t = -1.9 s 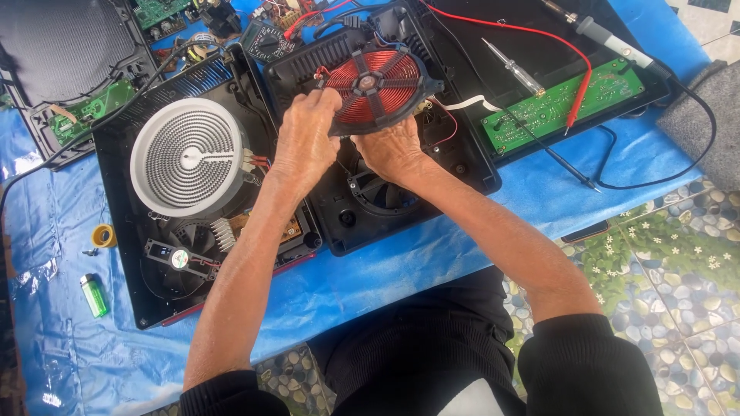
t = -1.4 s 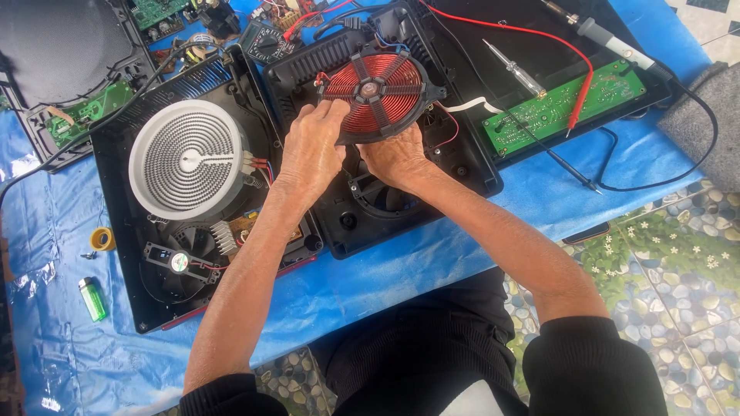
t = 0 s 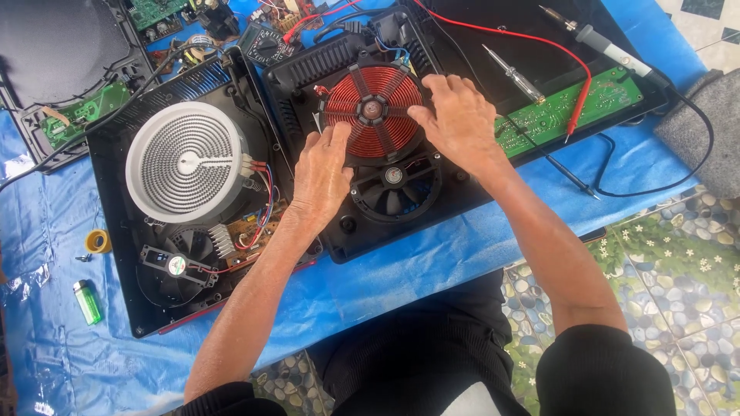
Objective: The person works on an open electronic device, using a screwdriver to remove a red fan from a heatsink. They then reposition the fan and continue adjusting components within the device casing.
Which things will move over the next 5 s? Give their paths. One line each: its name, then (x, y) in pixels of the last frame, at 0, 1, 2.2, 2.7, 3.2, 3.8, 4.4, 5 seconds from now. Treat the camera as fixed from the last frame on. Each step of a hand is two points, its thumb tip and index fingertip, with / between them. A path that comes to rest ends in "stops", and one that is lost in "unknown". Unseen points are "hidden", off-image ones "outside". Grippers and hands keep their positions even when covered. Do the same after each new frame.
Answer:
left hand: (345, 174)/(346, 140) (324, 123)/(315, 99) (323, 102)/(321, 90) (320, 86)/(324, 95) (322, 89)/(321, 93) (321, 89)/(320, 81) stops
right hand: (414, 109)/(427, 87) (408, 80)/(414, 80) (404, 81)/(410, 77) (406, 78)/(410, 76) (411, 76)/(412, 74) (407, 74)/(410, 74) (421, 127)/(412, 85) (422, 132)/(411, 98)

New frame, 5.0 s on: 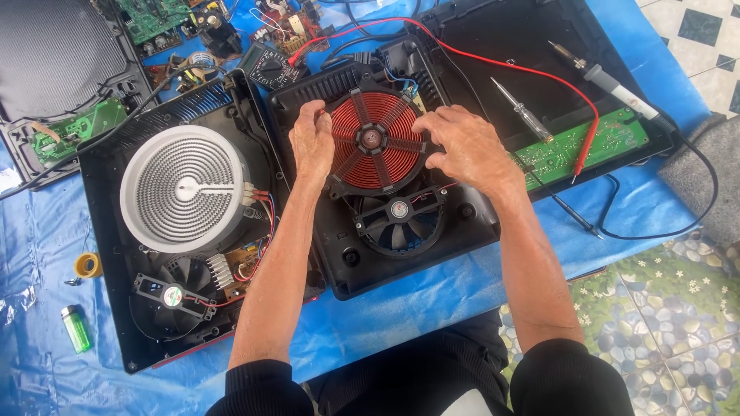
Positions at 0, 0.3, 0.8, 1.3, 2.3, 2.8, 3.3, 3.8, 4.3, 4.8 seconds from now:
left hand: (323, 118)/(325, 106) (313, 119)/(323, 105) (317, 113)/(324, 108) (319, 119)/(324, 123) (318, 120)/(322, 116) (314, 125)/(318, 137) (316, 124)/(324, 123) (324, 119)/(333, 112) (332, 115)/(346, 99) (334, 110)/(348, 96)
right hand: (428, 166)/(418, 133) (436, 163)/(429, 132) (439, 161)/(430, 135) (438, 162)/(431, 136) (437, 164)/(430, 144) (435, 162)/(429, 143) (436, 161)/(429, 144) (435, 164)/(429, 145) (436, 162)/(417, 122) (428, 166)/(412, 118)

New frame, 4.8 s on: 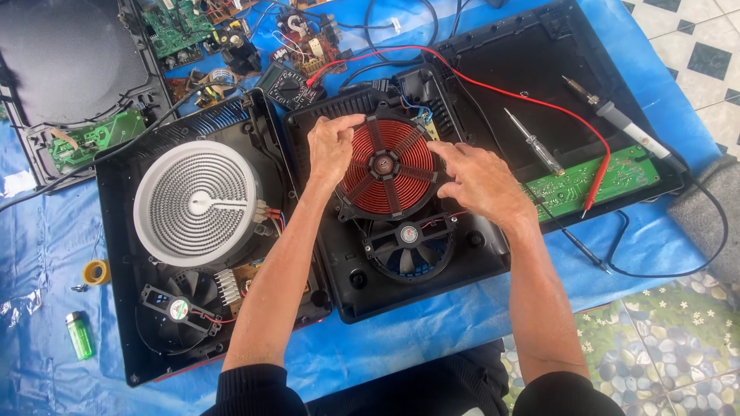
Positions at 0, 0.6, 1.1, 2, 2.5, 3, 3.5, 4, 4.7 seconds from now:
left hand: (348, 131)/(363, 118) (351, 122)/(368, 111) (350, 122)/(363, 115) (351, 118)/(359, 117) (366, 114)/(373, 112) (360, 114)/(364, 118) (388, 97)/(386, 95) (382, 97)/(384, 96) (380, 94)/(381, 99)
right hand: (439, 193)/(426, 146) (438, 194)/(427, 145) (437, 190)/(427, 145) (443, 183)/(440, 170) (448, 184)/(444, 178) (446, 183)/(443, 180) (446, 182)/(443, 179) (446, 180)/(442, 176) (443, 175)/(442, 175)

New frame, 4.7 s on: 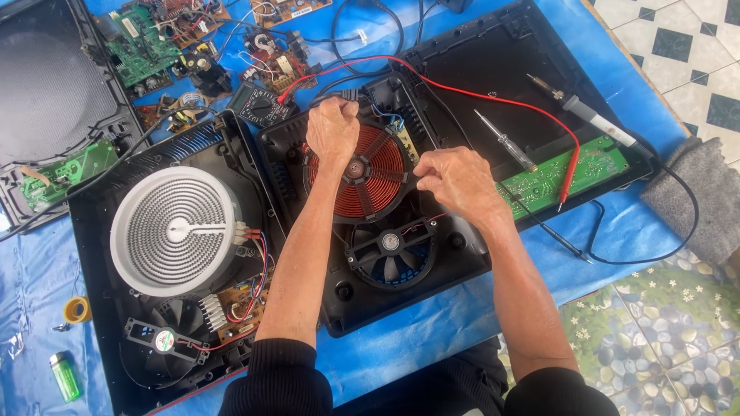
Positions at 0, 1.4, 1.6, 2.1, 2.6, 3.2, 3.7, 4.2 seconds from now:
red copper induction coil in black frame: (356, 169) (354, 163) stops
left hand: (351, 106)/(353, 111) (336, 219)/(362, 163) (332, 214)/(359, 156) (321, 212)/(349, 147) (317, 209)/(345, 147) (322, 211)/(348, 149) stops
right hand: (419, 182)/(418, 181) (412, 175)/(402, 159) (408, 161)/(403, 151) (403, 154)/(400, 132) (390, 167)/(384, 162) (382, 174)/(369, 170) (376, 178)/(361, 170) (372, 179)/(348, 157)

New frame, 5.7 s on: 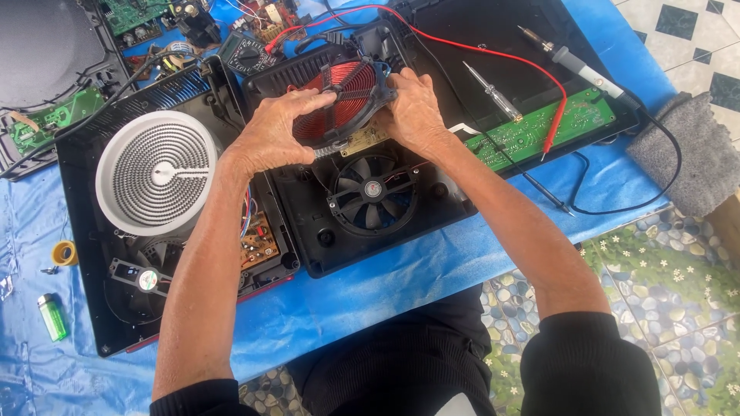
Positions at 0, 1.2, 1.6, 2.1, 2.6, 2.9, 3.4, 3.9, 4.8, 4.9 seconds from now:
red copper induction coil in black frame: (336, 98) (339, 99) (344, 99) (343, 100) (342, 102) (340, 98) (341, 102) (342, 101) (339, 113) (339, 112)
left hand: (306, 157)/(336, 94) (310, 156)/(338, 90) (316, 157)/(341, 92) (317, 157)/(340, 94) (315, 158)/(340, 93) (316, 158)/(341, 95) (315, 160)/(343, 97) (319, 163)/(345, 98) (319, 173)/(346, 118) (320, 175)/(345, 118)
right hand: (380, 116)/(382, 107) (367, 134)/(363, 131) (364, 132)/(361, 130) (369, 133)/(368, 133) (370, 141)/(374, 139) (348, 150)/(351, 141) (340, 141)/(335, 136) (345, 147)/(343, 149) (362, 179)/(378, 176) (375, 140)/(389, 155)

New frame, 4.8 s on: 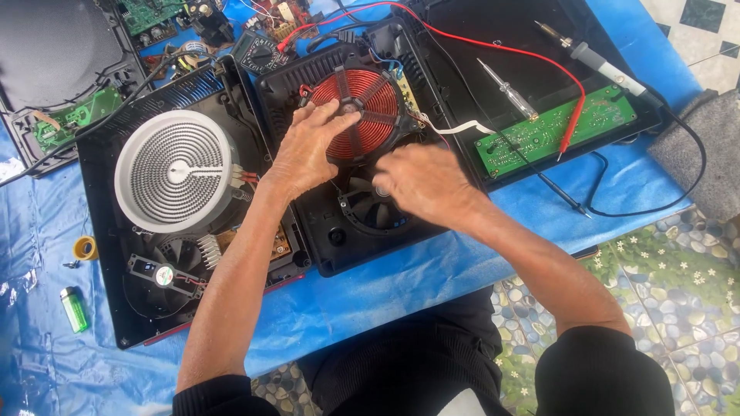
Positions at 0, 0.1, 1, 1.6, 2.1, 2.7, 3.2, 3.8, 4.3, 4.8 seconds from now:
left hand: (331, 171)/(358, 116) (331, 173)/(357, 116) (338, 176)/(358, 120) (341, 178)/(361, 121) (348, 179)/(360, 118) (344, 177)/(359, 115) (343, 178)/(361, 121) (343, 181)/(361, 125) (347, 176)/(361, 120) (333, 165)/(352, 107)
right hand: (374, 177)/(389, 175) (387, 139)/(401, 154) (387, 129)/(382, 84) (393, 130)/(385, 89) (403, 99)/(393, 95) (408, 117)/(407, 116) (395, 98)/(405, 88) (403, 92)/(408, 95) (401, 89)/(409, 100) (394, 83)/(414, 97)

